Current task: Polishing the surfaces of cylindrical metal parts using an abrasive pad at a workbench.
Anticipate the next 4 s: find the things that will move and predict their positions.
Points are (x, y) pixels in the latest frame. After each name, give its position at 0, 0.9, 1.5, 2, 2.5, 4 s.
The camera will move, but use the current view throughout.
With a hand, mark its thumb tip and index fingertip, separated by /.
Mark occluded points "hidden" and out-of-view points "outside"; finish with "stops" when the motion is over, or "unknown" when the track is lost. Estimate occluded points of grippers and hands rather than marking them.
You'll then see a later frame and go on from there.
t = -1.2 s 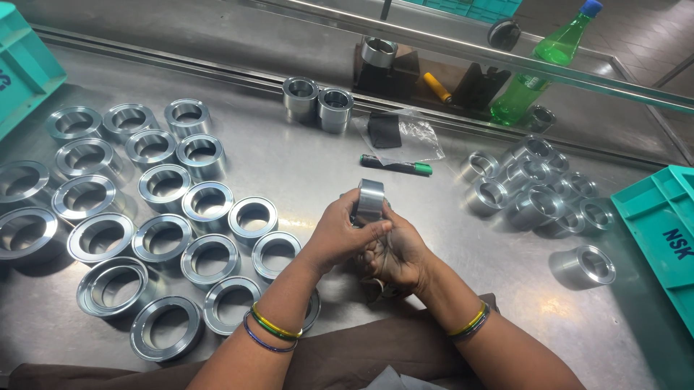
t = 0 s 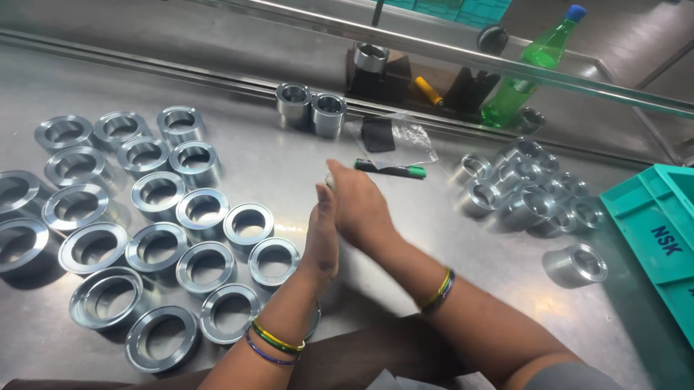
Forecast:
shiny metal cylindrical ring: (330, 182) (334, 206) (370, 226) (369, 230) (369, 232) (373, 224)
dark green abrasive pad: hidden (356, 222) (398, 206) (360, 193) hidden hidden
left hand: (319, 190)/(355, 184) (290, 181)/(348, 199) (368, 252)/(364, 224) (365, 248)/(364, 227) (364, 250)/(365, 234) (365, 246)/(365, 220)
right hand: (330, 184)/(334, 164) (365, 243)/(354, 208) (389, 171)/(377, 193) (354, 188)/(343, 192) (353, 193)/(339, 173) (373, 184)/(370, 158)

